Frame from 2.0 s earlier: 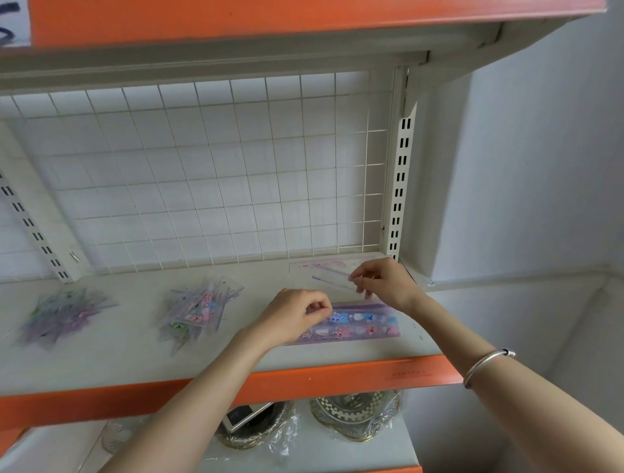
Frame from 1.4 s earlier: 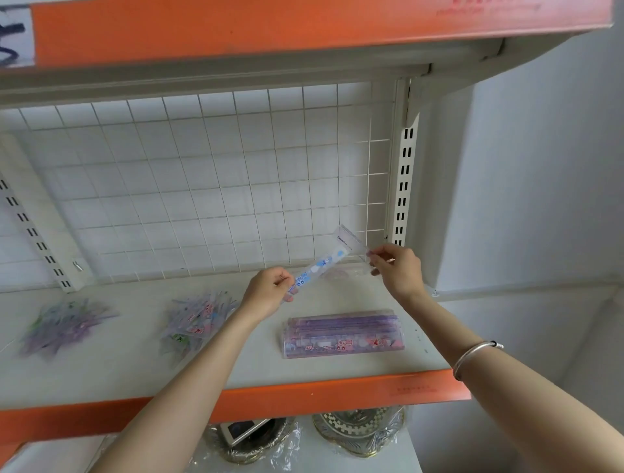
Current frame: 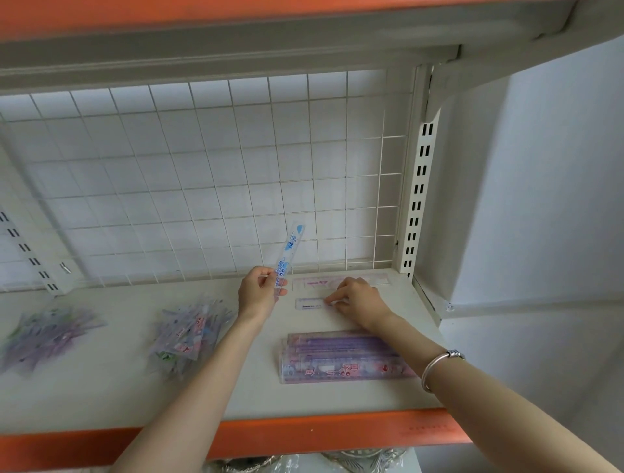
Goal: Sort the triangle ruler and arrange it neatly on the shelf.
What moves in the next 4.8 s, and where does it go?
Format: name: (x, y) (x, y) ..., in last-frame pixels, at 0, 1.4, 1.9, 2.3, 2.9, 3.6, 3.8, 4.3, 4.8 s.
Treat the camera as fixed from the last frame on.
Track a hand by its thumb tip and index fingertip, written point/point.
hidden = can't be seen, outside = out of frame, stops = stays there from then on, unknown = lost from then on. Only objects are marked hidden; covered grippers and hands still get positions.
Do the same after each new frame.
blue cartoon ruler: (289, 255) (334, 311) (335, 350) (334, 356) stops
pink cartoon ruler: hidden hidden hidden hidden (350, 384) (351, 373) (353, 372) (352, 340) (344, 331)
stack of purple and pink rulers: (348, 357) (348, 361) (349, 379) (350, 383) (347, 375) (348, 383) stops
left hand: (270, 273)/(275, 275) (338, 347)/(337, 327) (339, 365)/(340, 342) (342, 403)/(347, 350) (335, 376)/(338, 348) (327, 372)/(336, 352) (331, 364)/(337, 355) (324, 325)/(328, 326) (305, 314)/(308, 310)
right hand: (334, 300)/(323, 298) (361, 305)/(356, 290) (364, 318)/(357, 315) (371, 320)/(356, 318) (347, 392)/(343, 360) (348, 372)/(350, 363) (352, 367)/(354, 360) (344, 333)/(351, 330) (346, 324)/(347, 327)

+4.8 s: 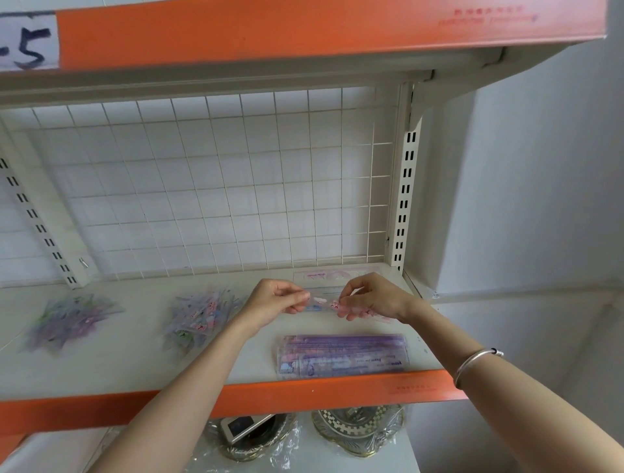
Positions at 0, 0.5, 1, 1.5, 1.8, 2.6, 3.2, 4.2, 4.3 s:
pink cartoon ruler: (340, 307) (326, 266) (330, 278) (338, 308) (338, 318) stops
left hand: (306, 296)/(309, 294) (328, 274)/(327, 273) (327, 279)/(328, 277) (304, 281)/(304, 283) (297, 283)/(296, 286) (327, 329)/(325, 320) (333, 376)/(328, 351) (330, 335)/(318, 327) (326, 326)/(315, 319)
right hand: (342, 304)/(343, 306) (332, 275)/(332, 274) (339, 287)/(329, 271) (350, 317)/(341, 303) (347, 323)/(341, 314) (342, 330)/(339, 326) (356, 364)/(352, 352) (346, 333)/(349, 329) (344, 325)/(348, 323)

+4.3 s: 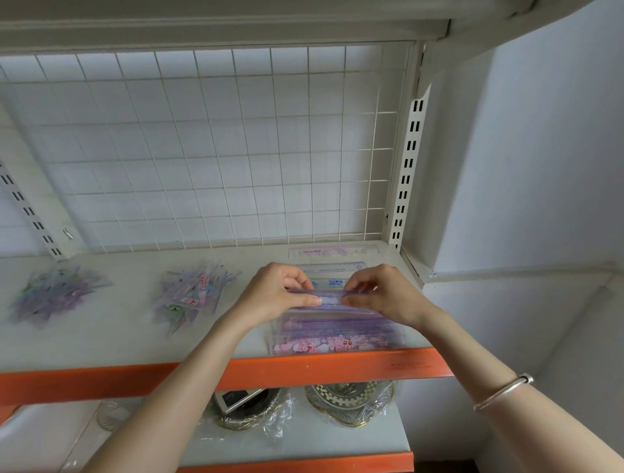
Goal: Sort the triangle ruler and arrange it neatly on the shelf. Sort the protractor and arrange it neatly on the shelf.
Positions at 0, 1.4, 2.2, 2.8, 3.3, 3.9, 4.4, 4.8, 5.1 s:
clear ruler with purple print: (331, 299) (318, 240) (312, 221) (312, 226) (275, 225) (274, 218) (274, 230) (284, 237) (288, 235)
clear ruler with purple print: (331, 299) (310, 246) (307, 235) (304, 237) (268, 238) (262, 240) (267, 242) (271, 245) (277, 245)
blue cartoon ruler: (331, 299) (305, 252) (297, 238) (295, 243) (259, 243) (236, 249) (248, 251) (255, 251) (262, 249)
left hand: (322, 302)/(311, 295) (321, 247)/(319, 248) (315, 230)/(315, 230) (314, 234)/(315, 235) (280, 233)/(279, 232) (257, 238)/(255, 239) (263, 243)/(263, 236) (273, 237)/(275, 234) (280, 236)/(284, 233)
right hand: (340, 302)/(344, 300) (320, 255)/(324, 260) (327, 235)/(327, 231) (327, 242)/(328, 238) (296, 239)/(294, 235) (298, 234)/(297, 233) (303, 241)/(301, 242) (309, 245)/(310, 247) (309, 248)/(310, 247)

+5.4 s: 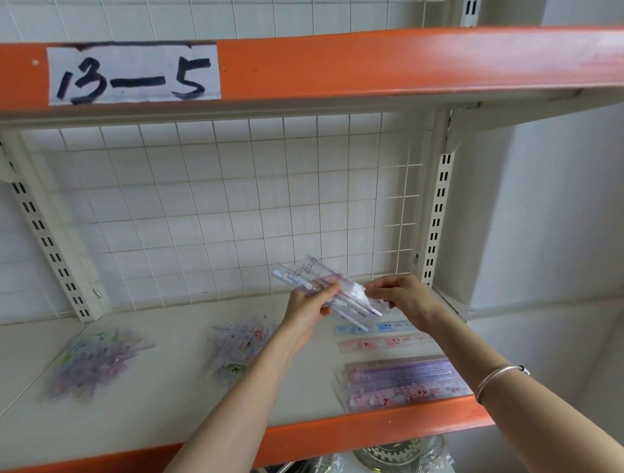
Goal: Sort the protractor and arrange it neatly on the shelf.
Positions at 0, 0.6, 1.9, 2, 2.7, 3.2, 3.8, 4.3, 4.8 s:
clear ruler with purple print: (345, 283) (344, 281) (345, 283) (346, 282) (365, 255) (393, 263) (377, 274) (363, 295) (361, 297)
clear ruler with purple print: (332, 292) (330, 290) (334, 288) (335, 287) (334, 291) (337, 295) (327, 294) (317, 297) (317, 302)
blue cartoon ruler: (320, 298) (317, 297) (328, 293) (329, 293) (329, 293) (334, 297) (324, 296) (314, 300) (314, 304)
left hand: (339, 285)/(342, 278) (335, 282)/(338, 278) (344, 281)/(345, 273) (345, 281)/(345, 274) (343, 281)/(346, 282) (348, 282)/(352, 288) (336, 288)/(339, 287) (327, 293)/(328, 291) (325, 290)/(311, 298)
right hand: (366, 294)/(363, 292) (364, 290)/(362, 285) (366, 300)/(366, 292) (366, 301)/(367, 293) (372, 280)/(369, 267) (374, 277)/(371, 266) (370, 295)/(374, 287) (367, 305)/(357, 286) (368, 310)/(362, 289)

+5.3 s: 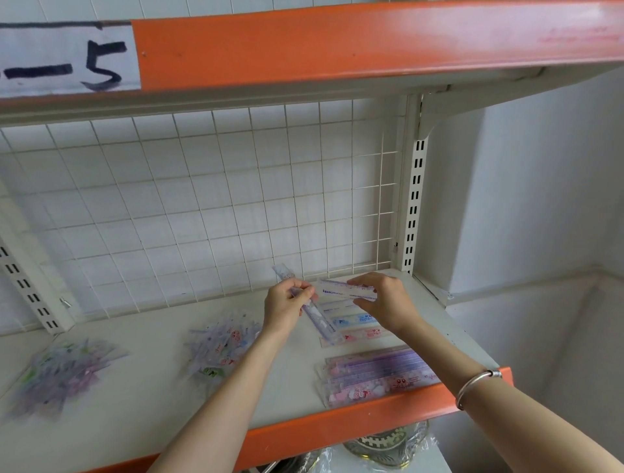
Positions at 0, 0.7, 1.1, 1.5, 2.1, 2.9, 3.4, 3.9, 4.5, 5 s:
clear ruler with purple print: (347, 290) (346, 288) (347, 288) (353, 285) (343, 302) (351, 303) (351, 303) (351, 303) (351, 303) hidden
clear ruler with purple print: (308, 302) (312, 305) (311, 301) (281, 288) (278, 284) (325, 277) (332, 269) (338, 260) (335, 277) (343, 302)
blue cartoon ruler: (306, 305) (309, 308) (309, 306) (279, 292) (276, 288) (298, 283) (303, 281) (305, 283) (297, 286) (271, 283)
left hand: (311, 289)/(313, 292) (314, 282)/(319, 285) (318, 282)/(321, 282) (274, 287)/(283, 274) (271, 285)/(275, 267) (308, 278)/(277, 249) (314, 275)/(316, 276) (316, 278)/(318, 281) (306, 275)/(310, 280) (262, 282)/(276, 272)
right hand: (355, 300)/(350, 281) (352, 296)/(345, 279) (356, 298)/(348, 282) (368, 288)/(356, 275) (354, 302)/(341, 291) (337, 287)/(334, 282) (340, 282)/(341, 275) (350, 273)/(358, 271) (344, 284)/(334, 265) (350, 306)/(342, 293)

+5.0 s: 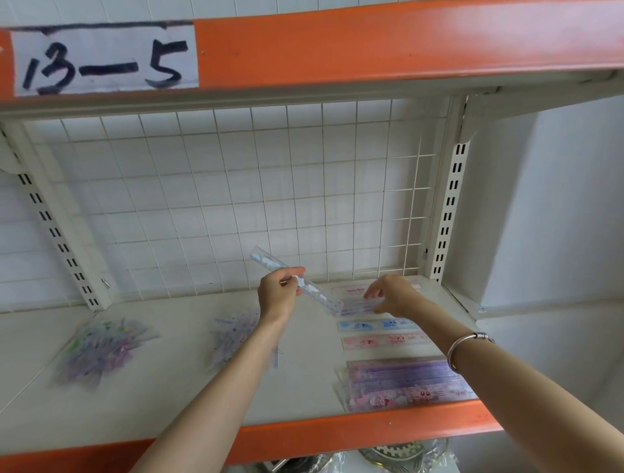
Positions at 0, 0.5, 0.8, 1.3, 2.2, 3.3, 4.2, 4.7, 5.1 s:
blue cartoon ruler: (296, 281) (293, 284) (304, 282) (333, 280) (354, 295) (381, 309) (389, 328) (400, 328) (400, 328)
left hand: (288, 279)/(301, 270) (286, 286)/(300, 274) (302, 287)/(314, 276) (336, 283)/(332, 267) (339, 296)/(335, 278) (341, 291)/(338, 285) (356, 317)/(352, 308) (357, 359)/(356, 347) (365, 381)/(357, 368)
right hand: (374, 310)/(366, 296) (375, 312)/(368, 301) (355, 288)/(354, 284) (354, 301)/(351, 289) (363, 299)/(360, 292) (406, 322)/(398, 309) (405, 329)/(399, 326) (421, 359)/(412, 355) (417, 379)/(409, 356)

